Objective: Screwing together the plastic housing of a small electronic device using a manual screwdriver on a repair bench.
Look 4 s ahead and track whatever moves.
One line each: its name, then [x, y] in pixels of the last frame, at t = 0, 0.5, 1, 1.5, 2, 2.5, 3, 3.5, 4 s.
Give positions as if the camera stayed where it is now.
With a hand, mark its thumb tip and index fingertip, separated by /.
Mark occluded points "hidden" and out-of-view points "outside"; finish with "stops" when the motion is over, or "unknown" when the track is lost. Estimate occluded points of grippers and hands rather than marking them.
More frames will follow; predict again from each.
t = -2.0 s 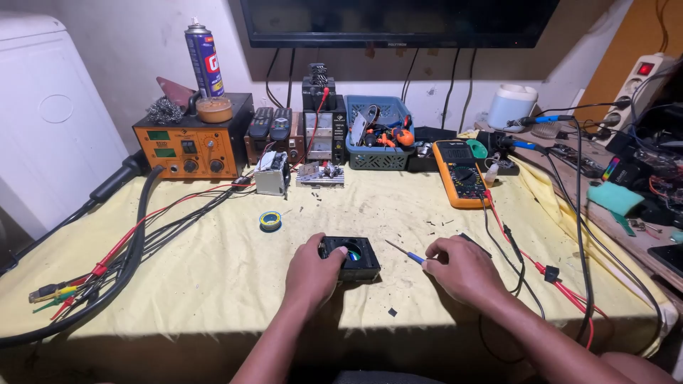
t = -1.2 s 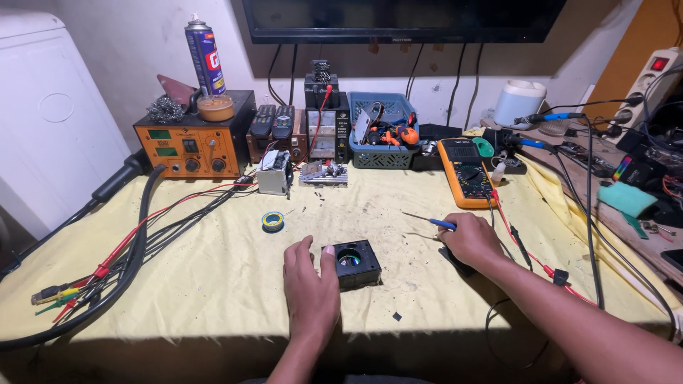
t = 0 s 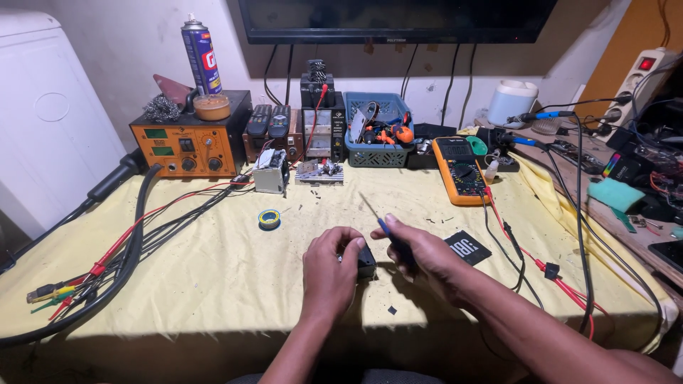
blue-handled screwdriver: [386, 229] [390, 239] [394, 240] [408, 219] [408, 218] [408, 223] [408, 226] [402, 227] [395, 226]
left hand: [359, 240]/[362, 244] [337, 236]/[343, 236] [344, 243]/[348, 241] [363, 248]/[364, 250] [364, 270]/[342, 230] [353, 279]/[329, 228] stops
right hand: [387, 216]/[371, 238] [405, 244]/[394, 234] [412, 244]/[401, 235] [414, 200]/[429, 191] [414, 198]/[428, 185] [409, 207]/[417, 192] [409, 211]/[416, 193] [399, 217]/[411, 187] [402, 200]/[394, 177]

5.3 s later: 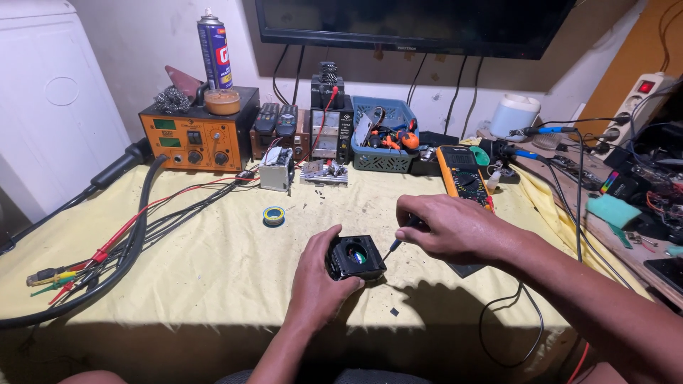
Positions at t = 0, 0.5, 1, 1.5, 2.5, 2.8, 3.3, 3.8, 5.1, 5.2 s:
right hand: [399, 236]/[409, 228] [402, 235]/[415, 229] [396, 233]/[421, 231] [401, 234]/[434, 241] [404, 243]/[409, 230] [401, 240]/[425, 244] [399, 241]/[412, 243] [392, 244]/[404, 237] [395, 239]/[408, 247] [394, 240]/[402, 248]

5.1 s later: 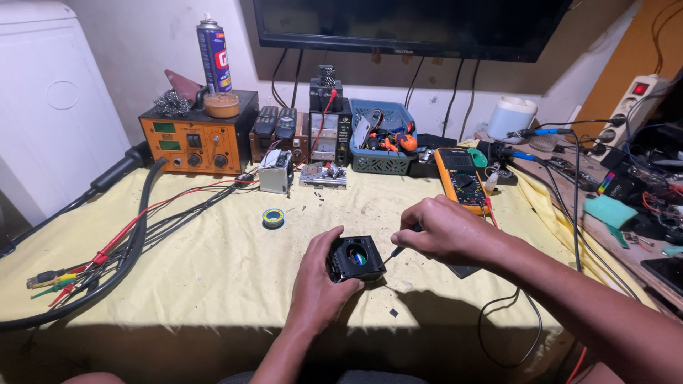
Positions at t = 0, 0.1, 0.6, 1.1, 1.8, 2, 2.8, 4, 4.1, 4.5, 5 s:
black plastic speaker housing: [357, 259] [354, 254] [339, 251] [343, 254] stops
blue-handled screwdriver: [400, 249] [397, 246] [388, 256] [388, 265] [388, 264] [389, 265] stops
left hand: [357, 282]/[342, 228] [354, 278]/[342, 225] [362, 278]/[333, 235] [349, 262]/[337, 228] stops
right hand: [393, 239]/[406, 247] [392, 240]/[400, 248] [397, 254]/[391, 256] [394, 264]/[390, 264] [387, 263]/[387, 277] [384, 273]/[386, 271] [385, 274]/[388, 272] [378, 273]/[387, 276] [383, 280]/[387, 275] [381, 266]/[384, 281] [381, 262]/[384, 277]

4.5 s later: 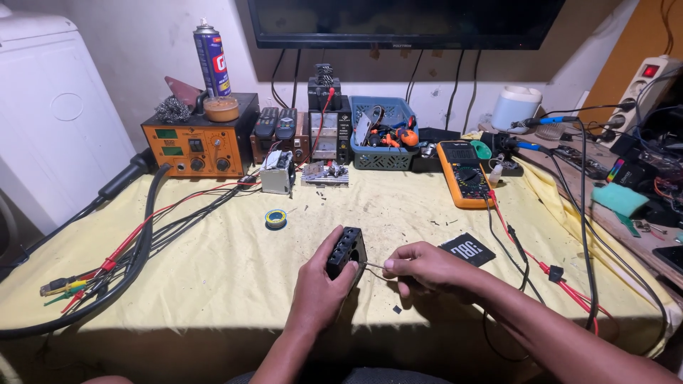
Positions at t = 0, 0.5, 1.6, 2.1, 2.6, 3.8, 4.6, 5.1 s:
black plastic speaker housing: [347, 254] [347, 253] [347, 254] [348, 253] [344, 255] [334, 261] [315, 263] [315, 263]
blue-handled screwdriver: [390, 269] [390, 268] [389, 269] [388, 269] [392, 265] [472, 236] [417, 260] [417, 269]
left hand: [352, 262]/[342, 228] [352, 263]/[342, 228] [351, 263]/[343, 229] [352, 263]/[344, 228] [346, 256]/[337, 228] [318, 248]/[313, 237] [382, 255]/[373, 243] [381, 261]/[378, 258]
right hand: [383, 265]/[386, 280] [383, 261]/[386, 276] [381, 266]/[385, 280] [380, 268]/[384, 279] [392, 267]/[388, 271] [469, 237]/[458, 233] [421, 263]/[403, 258] [422, 272]/[404, 270]

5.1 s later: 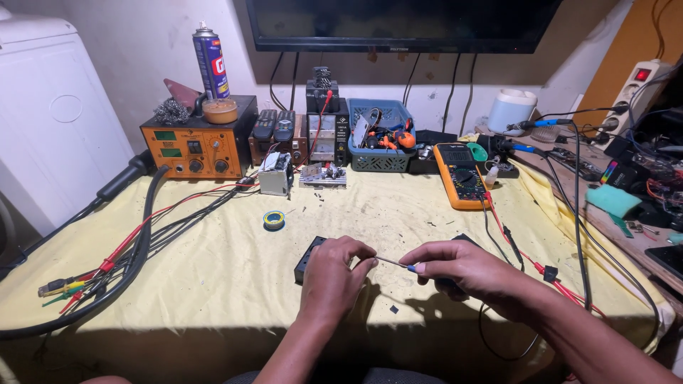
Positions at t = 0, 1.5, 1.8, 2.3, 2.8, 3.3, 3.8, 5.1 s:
black plastic speaker housing: [311, 262] [342, 256] [342, 257] [342, 256] [343, 256] stops
blue-handled screwdriver: [412, 268] [386, 263] [383, 267] [381, 270] stops
left hand: [376, 260]/[374, 258] [341, 270]/[335, 238] [339, 266]/[338, 240] [342, 266]/[330, 242] [345, 268]/[332, 243] [346, 270]/[334, 243] [350, 272]/[337, 243] [351, 273]/[338, 244]
right hand: [416, 271]/[399, 269] [389, 267]/[376, 265] [385, 270]/[371, 268] [385, 272]/[369, 269] [383, 272]/[369, 271] [374, 278]/[368, 268] [376, 266]/[371, 278] [370, 264]/[376, 276]

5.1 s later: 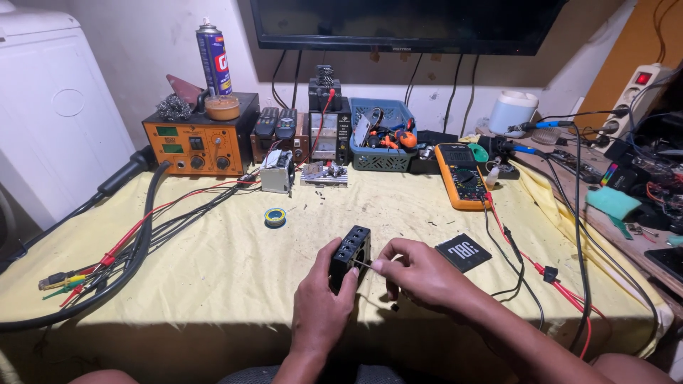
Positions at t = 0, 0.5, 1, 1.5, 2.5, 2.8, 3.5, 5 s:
right hand: [373, 262]/[379, 274] [374, 279]/[373, 271] [375, 262]/[372, 276] [375, 259]/[373, 274] [368, 269]/[372, 273] stops

